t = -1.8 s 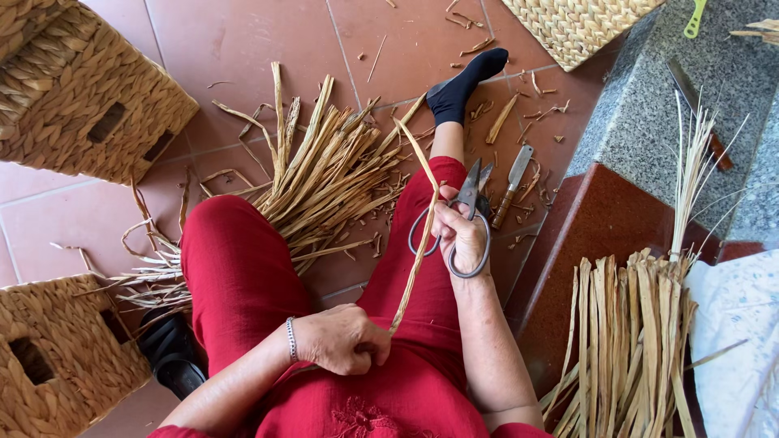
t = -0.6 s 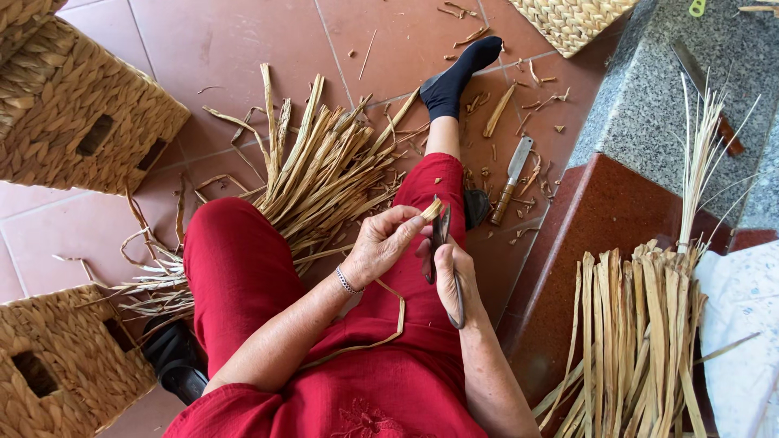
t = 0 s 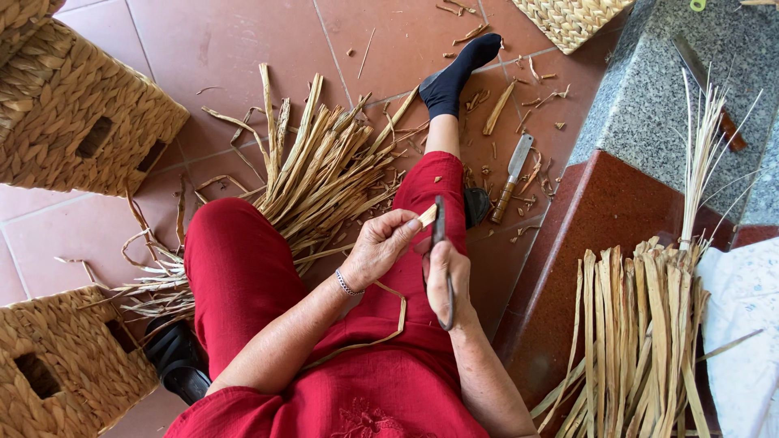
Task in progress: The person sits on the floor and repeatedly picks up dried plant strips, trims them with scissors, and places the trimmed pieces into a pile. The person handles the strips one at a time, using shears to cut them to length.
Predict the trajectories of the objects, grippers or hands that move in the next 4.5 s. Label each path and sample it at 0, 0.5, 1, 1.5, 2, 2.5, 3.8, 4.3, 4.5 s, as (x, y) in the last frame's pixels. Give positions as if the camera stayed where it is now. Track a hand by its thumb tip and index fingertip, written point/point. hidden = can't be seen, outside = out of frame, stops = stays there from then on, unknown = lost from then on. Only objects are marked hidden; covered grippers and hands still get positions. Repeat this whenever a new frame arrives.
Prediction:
large metal scissors: (442, 247) (394, 275) (470, 296) (516, 361) (429, 308) (329, 247) (201, 218) (216, 246) (175, 275)
dried plant strip: (399, 296) (374, 300) (430, 248) hidden hidden hidden hidden hidden hidden
dried plant strip: hidden hidden hidden hidden hidden hidden (124, 212) (140, 299) (80, 341)
left hand: (415, 226)/(422, 228) (379, 214)/(385, 212) (272, 130)/(276, 114) (218, 114)/(226, 109) (181, 141)/(179, 136) (122, 143)/(72, 116) (149, 197)/(139, 198) (165, 296)/(174, 287) (137, 300)/(150, 285)
right hand: (446, 241)/(419, 251) (367, 276)/(371, 254) (446, 282)/(447, 278) (503, 361)/(509, 373) (510, 330)/(521, 348) (315, 240)/(318, 240) (181, 205)/(189, 210) (187, 248)/(204, 232) (140, 282)/(158, 263)

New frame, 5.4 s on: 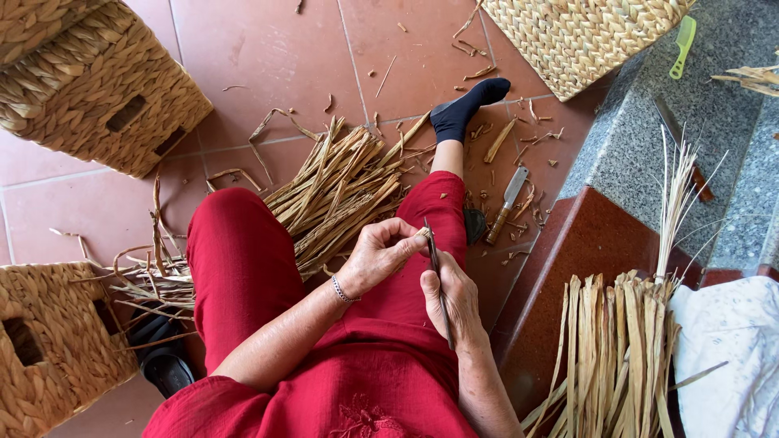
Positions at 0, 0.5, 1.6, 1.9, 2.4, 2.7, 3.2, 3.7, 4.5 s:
large metal scissors: (436, 265) (435, 277) (359, 275) (419, 242) (518, 235) (578, 264) (475, 292) (343, 319) (343, 321)
dried plant strip: (396, 249) (399, 255) (314, 289) (336, 282) (358, 294) (358, 326) (343, 289) (263, 270) (257, 276)
left hand: (420, 240)/(422, 242) (412, 250)/(414, 257) (315, 288)/(312, 311) (313, 295)/(310, 318) (287, 328)/(285, 348) (258, 362)/(260, 383) (255, 294)/(293, 286) (242, 285)/(253, 296) (242, 306)/(252, 314)
right hand: (424, 269)/(426, 246) (434, 275)/(415, 280) (346, 265)/(340, 270) (409, 232)/(400, 241) (510, 210)/(500, 230) (572, 242)/(562, 248) (460, 271)/(471, 271) (326, 344)/(341, 306) (334, 321)/(333, 318)

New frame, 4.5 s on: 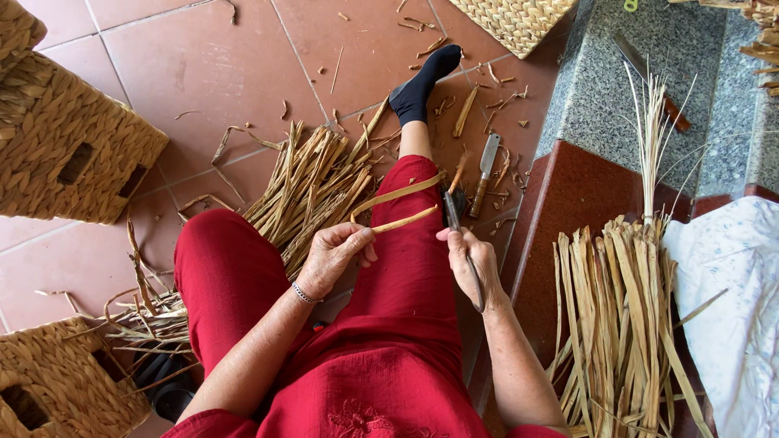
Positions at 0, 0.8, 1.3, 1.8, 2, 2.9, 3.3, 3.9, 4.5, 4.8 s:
large metal scissors: (458, 234) (440, 207) (442, 209) (505, 188) (547, 182) (609, 355) (535, 254) (357, 145) (306, 148) (258, 168)
dried plant strip: (371, 203) (398, 239) (406, 246) (463, 211) (502, 197) hidden hidden hidden hidden hidden
dried plant strip: hidden hidden hidden hidden hidden hidden (285, 201) (302, 199) (251, 175) (229, 160)
left hand: (365, 233)/(373, 242) (387, 267)/(391, 232) (402, 251)/(409, 262) (407, 273)/(411, 288) (399, 275)/(401, 290) (297, 185)/(296, 186) (303, 200)/(294, 190) (308, 190)/(314, 190) (258, 154)/(267, 156) (239, 145)/(247, 145)
right hand: (453, 231)/(442, 237) (419, 196)/(421, 196) (414, 206)/(428, 194) (478, 175)/(501, 165) (519, 172)/(547, 153) (575, 345)/(600, 352) (520, 249)/(523, 246) (334, 154)/(342, 140) (283, 158)/(291, 144) (236, 171)/(254, 149)

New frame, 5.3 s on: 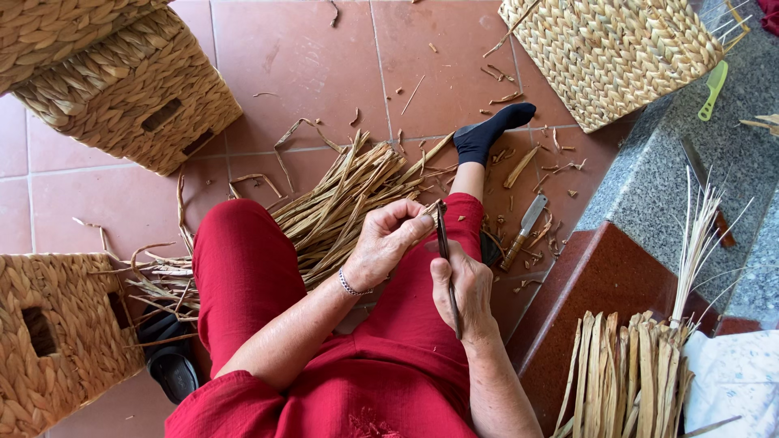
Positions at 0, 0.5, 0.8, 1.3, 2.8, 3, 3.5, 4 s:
large metal scissors: (446, 252) (456, 256) (467, 244) (494, 240) hidden (698, 287) (581, 259) (475, 265)
dried plant strip: (408, 227) (405, 243) (412, 252) (409, 282) (518, 272) (505, 264) (408, 261) (411, 258)
left hand: (427, 221)/(430, 224) (426, 234)/(429, 238) (430, 234)/(435, 217) (453, 252)/(450, 263) (385, 291)/(406, 283) (380, 280)/(405, 275) (392, 258)/(392, 263) (393, 277)/(398, 273)
right hand: (438, 253)/(434, 244) (454, 255)/(432, 253) (440, 247)/(442, 241) (471, 230)/(470, 241) unknown

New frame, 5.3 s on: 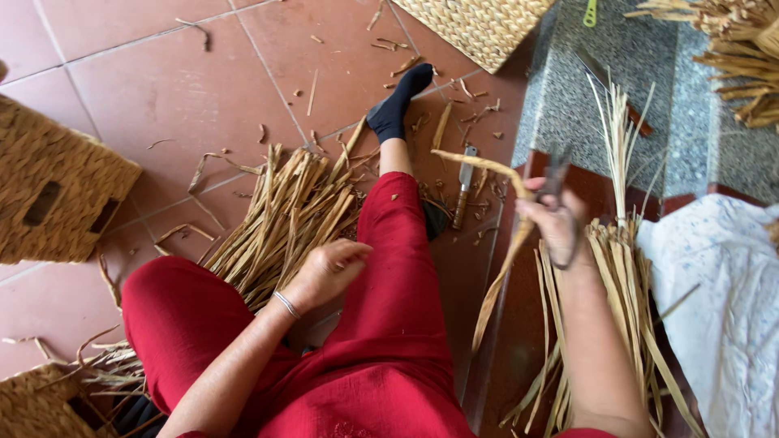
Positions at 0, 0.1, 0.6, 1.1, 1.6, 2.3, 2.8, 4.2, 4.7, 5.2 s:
large metal scissors: (554, 195) (604, 219) (683, 370) (625, 348) (656, 339) (436, 222) (422, 191) (353, 226) (360, 227) (391, 205)
dried plant strip: (523, 225) (575, 228) hidden hidden hidden hidden hidden hidden hidden hidden
dried plant strip: hidden hidden hidden hidden (268, 238) (321, 221) (348, 236) (320, 214) (325, 217) (342, 235)
left hand: (361, 265)/(370, 250) (350, 256)/(355, 244) (327, 242)/(329, 233) (303, 244)/(297, 229) (291, 225)/(276, 220) (335, 199)/(335, 191) (360, 234)/(357, 223) (332, 200)/(335, 201) (335, 206)/(340, 207) (353, 228)/(360, 225)
right hand: (521, 207)/(527, 189) (569, 231)/(576, 210) (666, 385)/(669, 368) (617, 345)/(623, 351) (631, 319)/(651, 333) (419, 228)/(416, 217) (387, 204)/(398, 178) (339, 226)/(339, 203) (352, 224)/(350, 232) (369, 202)/(368, 207)

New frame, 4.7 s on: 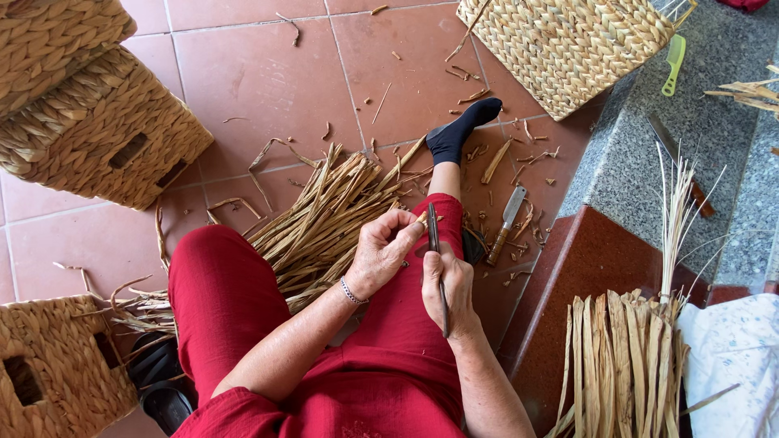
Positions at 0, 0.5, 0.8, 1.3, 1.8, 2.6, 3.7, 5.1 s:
large metal scissors: (436, 252) (476, 240) (480, 235) (581, 221) (653, 244) (638, 287) (443, 263) (703, 414)
dried plant strip: (405, 235) (418, 256) (423, 252) (443, 258) (486, 262) (489, 268) (402, 245) (681, 345)
left hand: (419, 227)/(421, 229) (430, 252)/(434, 250) (439, 249)/(439, 258) (412, 271)/(411, 288) (380, 285)/(375, 302) (362, 287)/(375, 285) (388, 251)/(390, 260) (336, 251)/(335, 238)
right hand: (432, 248)/(422, 254) (456, 232)/(451, 236) (458, 225)/(455, 235) (565, 202)/(557, 211) (650, 214)/(638, 221) (660, 248)/(643, 255) (435, 263)/(435, 257) (672, 400)/(676, 399)

